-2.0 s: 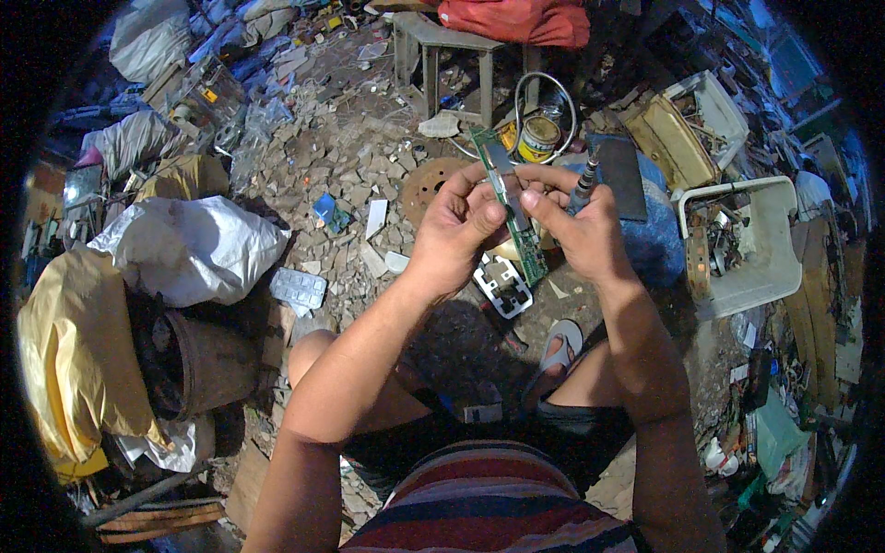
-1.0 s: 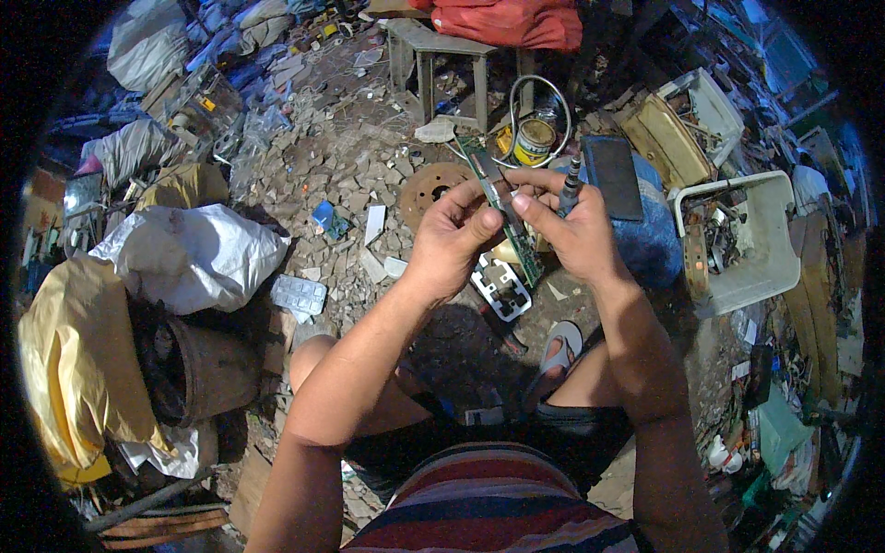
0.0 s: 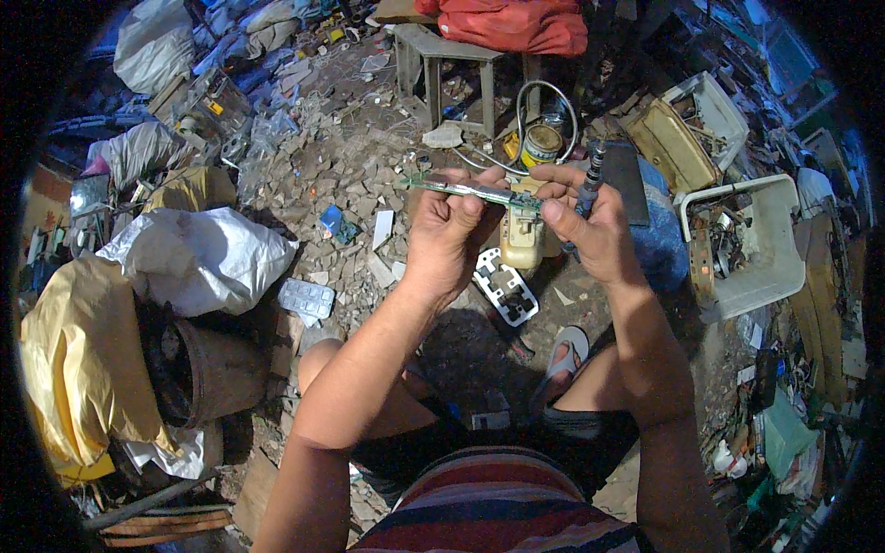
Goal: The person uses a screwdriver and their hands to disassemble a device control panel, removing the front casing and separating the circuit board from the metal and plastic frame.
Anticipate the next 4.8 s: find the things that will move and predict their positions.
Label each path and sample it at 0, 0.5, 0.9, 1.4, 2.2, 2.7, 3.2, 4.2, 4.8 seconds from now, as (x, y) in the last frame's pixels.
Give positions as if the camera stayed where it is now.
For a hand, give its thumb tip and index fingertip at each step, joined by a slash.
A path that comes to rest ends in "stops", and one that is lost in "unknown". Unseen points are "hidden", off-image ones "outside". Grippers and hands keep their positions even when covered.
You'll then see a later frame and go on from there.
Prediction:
blue-handled screwdriver: (589, 194) (590, 192) (588, 191) (589, 191) (535, 226) (524, 229) (524, 222) (517, 223) (527, 214)
left hand: (470, 197)/(473, 171) (490, 206)/(468, 166) (489, 206)/(463, 166) (487, 200)/(466, 165) (486, 206)/(464, 164) (484, 204)/(469, 176) (479, 201)/(458, 154) (468, 189)/(459, 153) (488, 197)/(479, 160)
right hand: (541, 210)/(537, 177) (545, 207)/(538, 179) (542, 208)/(534, 180) (542, 208)/(534, 180) (553, 251)/(548, 217) (532, 245)/(527, 214) (541, 244)/(536, 210) (529, 243)/(524, 211) (535, 237)/(531, 197)

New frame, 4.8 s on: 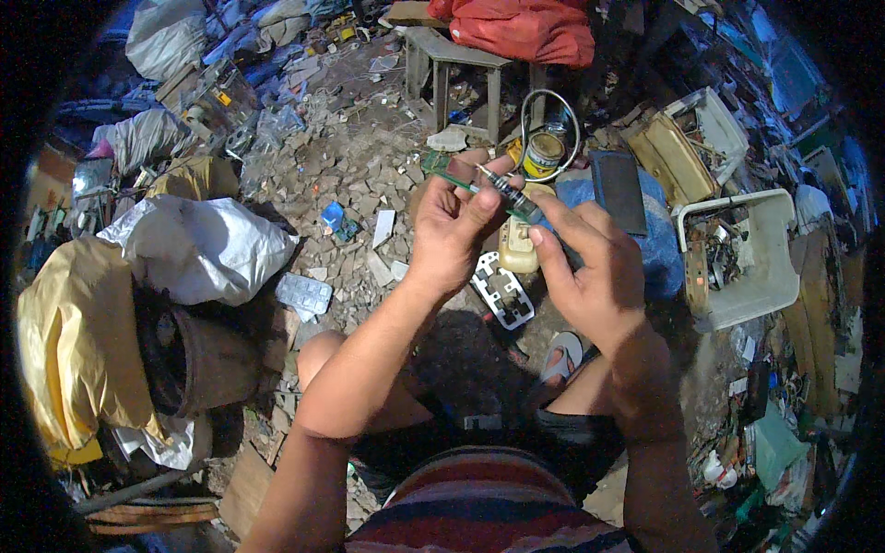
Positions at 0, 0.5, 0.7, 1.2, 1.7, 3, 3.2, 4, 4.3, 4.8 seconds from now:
green circuit board: (478, 189) (470, 188) (462, 188) (458, 190) (473, 198) (474, 194) (456, 175) (455, 182) (449, 180) (441, 185)
blue-handled screwdriver: (530, 212) (525, 226) (510, 220) (499, 218) (549, 214) (552, 212) (515, 216) (498, 221) (493, 219) (497, 191)
left hand: (493, 194)/(485, 159) (482, 196)/(473, 157) (479, 190)/(464, 163) (471, 186)/(455, 162) (468, 197)/(441, 142) (451, 181)/(438, 139) (463, 189)/(440, 138) (464, 193)/(434, 148) (457, 188)/(427, 139) (466, 199)/(435, 156)
right hand: (537, 235)/(534, 196) (536, 243)/(527, 208) (526, 243)/(519, 212) (515, 244)/(509, 210) (551, 226)/(541, 186) (558, 229)/(547, 190) (543, 248)/(531, 212) (514, 250)/(505, 208) (511, 248)/(500, 201) (513, 241)/(509, 189)

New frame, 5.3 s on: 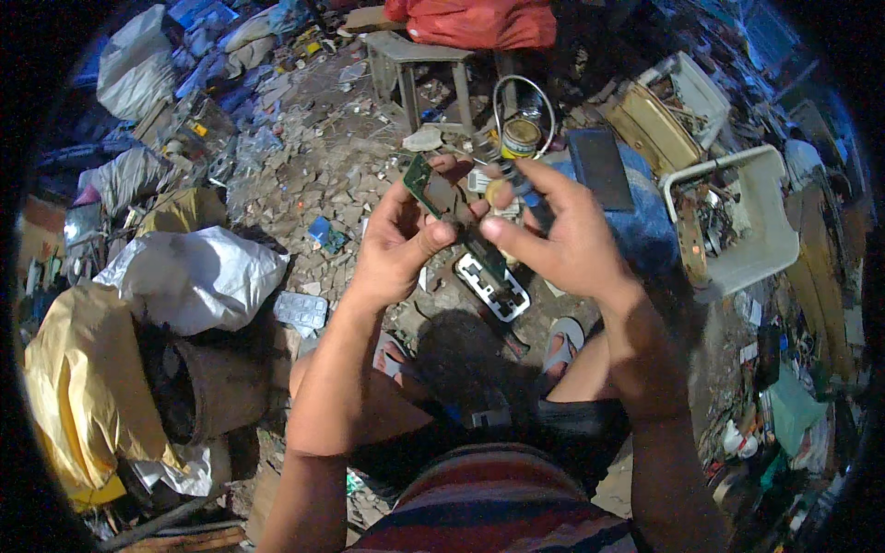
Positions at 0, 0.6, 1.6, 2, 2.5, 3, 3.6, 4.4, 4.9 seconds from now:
green circuit board: (454, 214) (477, 241) (429, 189) (427, 194) (426, 199) (460, 216) (456, 204) (427, 199) (346, 195)
blue-handled screwdriver: (523, 185) (517, 211) (482, 217) (478, 223) (500, 211) (518, 204) (509, 197) (527, 182) (501, 210)
left hand: (451, 224)/(444, 160) (484, 244)/(478, 188) (419, 199)/(408, 141) (435, 199)/(413, 155) (415, 190)/(416, 156) (450, 217)/(456, 167) (441, 188)/(446, 169) (430, 207)/(429, 175) (307, 179)/(339, 157)
right hand: (497, 225)/(504, 176) (488, 243)/(490, 219) (511, 238)/(501, 207) (499, 242)/(491, 212) (497, 226)/(503, 185) (482, 234)/(493, 192) (480, 228)/(494, 186) (508, 185)/(504, 178) (490, 226)/(509, 214)

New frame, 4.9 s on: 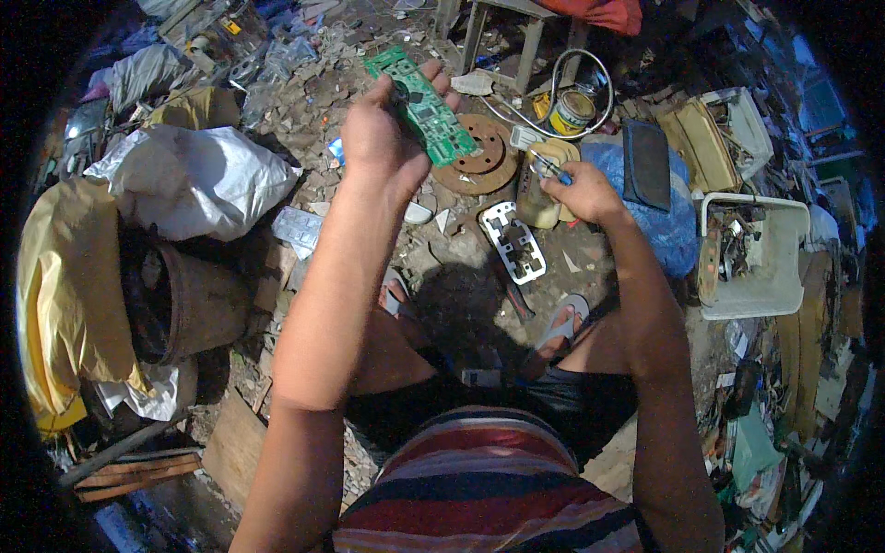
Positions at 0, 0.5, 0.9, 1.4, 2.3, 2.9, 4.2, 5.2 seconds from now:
green circuit board: (420, 105) (442, 90) (440, 90) (442, 89) (532, 124) (534, 123) (541, 123) (531, 122)
blue-handled screwdriver: (557, 171) (556, 171) (555, 175) (567, 153) (643, 144) (643, 139) (650, 138) (637, 138)
left hand: (381, 75)/(422, 63) (398, 61)/(450, 37) (395, 63)/(443, 38) (394, 63)/(443, 39) (534, 128)/(524, 117) (536, 131)/(527, 125) (530, 128)/(537, 131) (534, 129)/(530, 124)
right hand: (545, 184)/(562, 178) (548, 183)/(559, 172) (547, 191)/(558, 177) (544, 154)/(546, 147) (618, 135)/(604, 122) (619, 131)/(603, 123) (623, 134)/(609, 124) (618, 130)/(599, 122)

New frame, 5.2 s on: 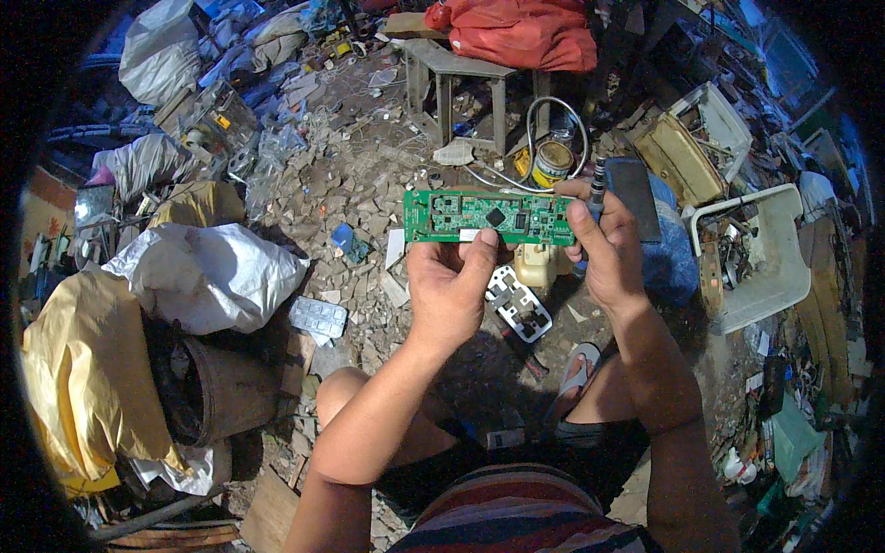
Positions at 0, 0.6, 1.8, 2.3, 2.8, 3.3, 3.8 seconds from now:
green circuit board: (491, 217) (496, 216) (465, 205) (465, 207) (461, 218) (462, 190) (297, 247)
blue-handled screwdriver: (596, 203) (602, 202) (584, 268) (575, 273) (571, 287) (586, 243) (596, 216)
left hand: (490, 229)/(490, 220) (489, 226)/(499, 228) (462, 207)/(452, 170) (470, 215)/(453, 165) (408, 193)/(462, 175) (486, 195)/(461, 152) (323, 255)/(317, 254)
right hand: (574, 203)/(559, 194) (576, 205)/(563, 194) (552, 243)/(553, 227) (554, 250)/(547, 234) (550, 257)/(542, 246) (555, 231)/(563, 202) (562, 223)/(565, 209)

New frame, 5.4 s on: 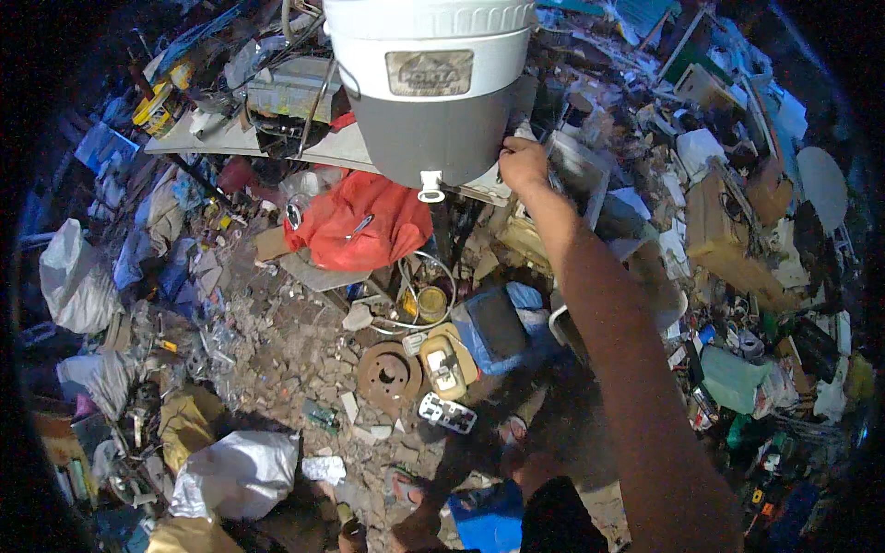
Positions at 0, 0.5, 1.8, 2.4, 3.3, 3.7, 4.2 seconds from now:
flat metal plate with a tab: hidden hidden hidden (328, 487) outside outside hidden
left hand: (357, 523)/(355, 525) outside/(384, 550) (355, 479)/(355, 489) (335, 496)/(339, 503) outside outside unknown
right hand: (503, 154)/(504, 142) (495, 187)/(501, 178) (460, 475)/(461, 469) (454, 490)/(456, 484) outside outside unknown

